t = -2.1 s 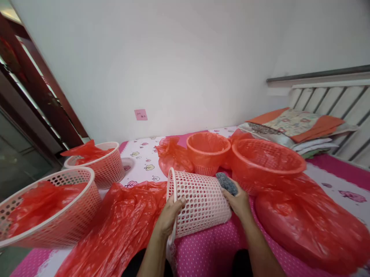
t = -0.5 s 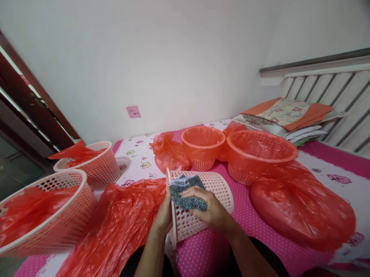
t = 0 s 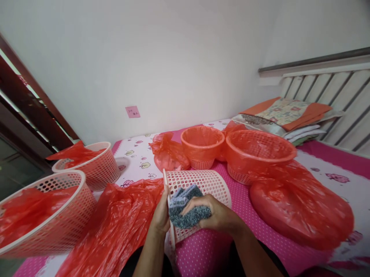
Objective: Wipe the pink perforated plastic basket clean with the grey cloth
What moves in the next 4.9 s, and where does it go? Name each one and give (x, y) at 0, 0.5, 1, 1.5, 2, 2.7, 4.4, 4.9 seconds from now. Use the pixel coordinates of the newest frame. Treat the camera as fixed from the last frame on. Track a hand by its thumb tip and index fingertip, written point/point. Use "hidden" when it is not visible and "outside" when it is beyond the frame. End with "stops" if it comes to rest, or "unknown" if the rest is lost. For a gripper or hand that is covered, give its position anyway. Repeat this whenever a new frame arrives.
empty pink perforated basket: (197, 200) (183, 191) (182, 187) (193, 197) (191, 198) (195, 201) (188, 199) (177, 198)
grey cloth: (187, 206) (216, 230) (231, 181) (224, 174) (210, 177) (189, 188) hidden (240, 174)
left hand: (170, 183)/(184, 181) (157, 187)/(164, 183) (167, 194)/(171, 191) (175, 190)/(183, 192) (174, 187)/(183, 185) (176, 191)/(185, 184) (159, 188)/(163, 189) (139, 187)/(141, 195)
right hand: (197, 228)/(182, 219) (211, 214)/(205, 212) (235, 176)/(234, 177) (229, 175)/(228, 171) (208, 182)/(207, 172) (184, 202)/(179, 185) unknown

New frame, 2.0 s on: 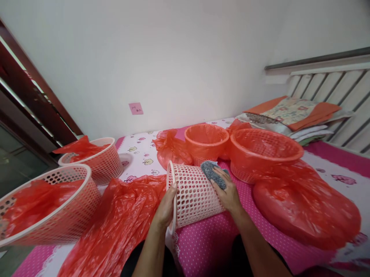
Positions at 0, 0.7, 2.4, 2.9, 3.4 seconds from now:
empty pink perforated basket: (195, 194) (199, 197) (192, 194) (180, 194) (184, 198)
grey cloth: (213, 174) (193, 184) hidden (244, 171) (226, 181)
left hand: (178, 182)/(187, 181) (181, 187)/(189, 180) (163, 183)/(167, 184) (143, 182)/(145, 190) (148, 180)/(148, 193)
right hand: (212, 179)/(211, 169) (188, 198)/(184, 181) unknown

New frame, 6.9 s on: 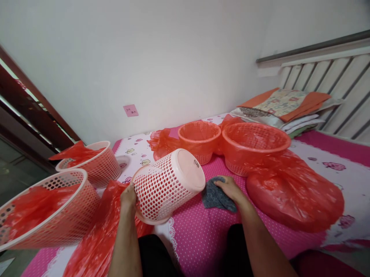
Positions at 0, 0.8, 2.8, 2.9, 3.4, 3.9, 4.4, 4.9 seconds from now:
empty pink perforated basket: (167, 185) (175, 190) (171, 186) (171, 186) (173, 186) (176, 187) stops
grey cloth: (217, 195) (217, 173) (208, 199) (215, 187) (232, 167) (217, 172) (215, 169) (208, 169)
left hand: (133, 181)/(133, 192) (137, 179)/(140, 191) (138, 180)/(141, 191) (137, 181)/(140, 192) (137, 181)/(139, 192) (140, 179)/(143, 191) stops
right hand: (215, 182)/(214, 184) (215, 168)/(212, 163) (222, 178)/(215, 177) (232, 170)/(226, 170) (246, 163)/(242, 163) (216, 170)/(215, 164) (214, 170)/(213, 165) (210, 180)/(205, 169)

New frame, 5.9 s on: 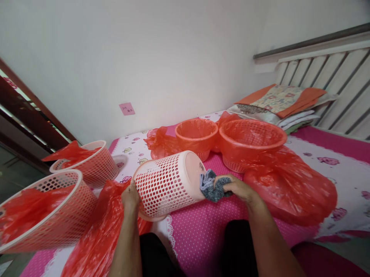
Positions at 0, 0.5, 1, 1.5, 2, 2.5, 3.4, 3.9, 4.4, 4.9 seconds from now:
grey cloth: (213, 187) (219, 167) (208, 165) (212, 175) (212, 172) (208, 168) (210, 198) (219, 190) (217, 176) (224, 172)
right hand: (223, 191)/(216, 191) (222, 164)/(222, 160) (208, 172)/(205, 161) (211, 171)/(210, 168) (212, 165)/(211, 161) (211, 167)/(207, 163) (220, 195)/(214, 196) (221, 185)/(217, 183) (221, 170)/(221, 168) (230, 168)/(230, 166)

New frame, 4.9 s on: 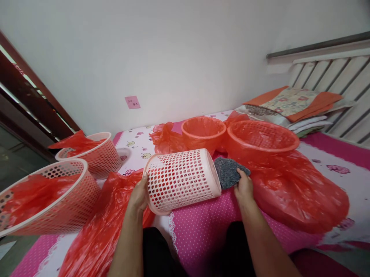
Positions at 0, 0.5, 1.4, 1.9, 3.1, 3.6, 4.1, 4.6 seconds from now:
empty pink perforated basket: (181, 179) (181, 175) (199, 174) (198, 174) (194, 176) (192, 178) (193, 185) (195, 188)
grey cloth: (229, 172) (231, 172) (238, 169) (242, 168) (232, 165) (231, 169) (232, 166) (230, 161)
left hand: (149, 174)/(156, 174) (158, 173)/(160, 176) (211, 210)/(213, 207) (210, 209)/(212, 206) (162, 171)/(154, 165) (166, 178)/(165, 173) (161, 173)/(164, 169) (164, 173)/(166, 167)

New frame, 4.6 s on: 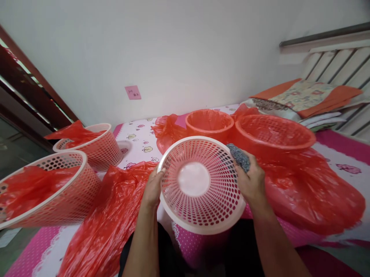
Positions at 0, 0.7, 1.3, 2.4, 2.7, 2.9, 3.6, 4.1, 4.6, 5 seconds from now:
left hand: (168, 168)/(169, 162) (168, 169)/(169, 161) (169, 164)/(170, 158) (165, 159)/(169, 158) (168, 159)/(171, 154) (167, 159)/(170, 154) (163, 161)/(167, 157) (167, 160)/(170, 155) (165, 159)/(166, 151) (174, 168)/(174, 156)

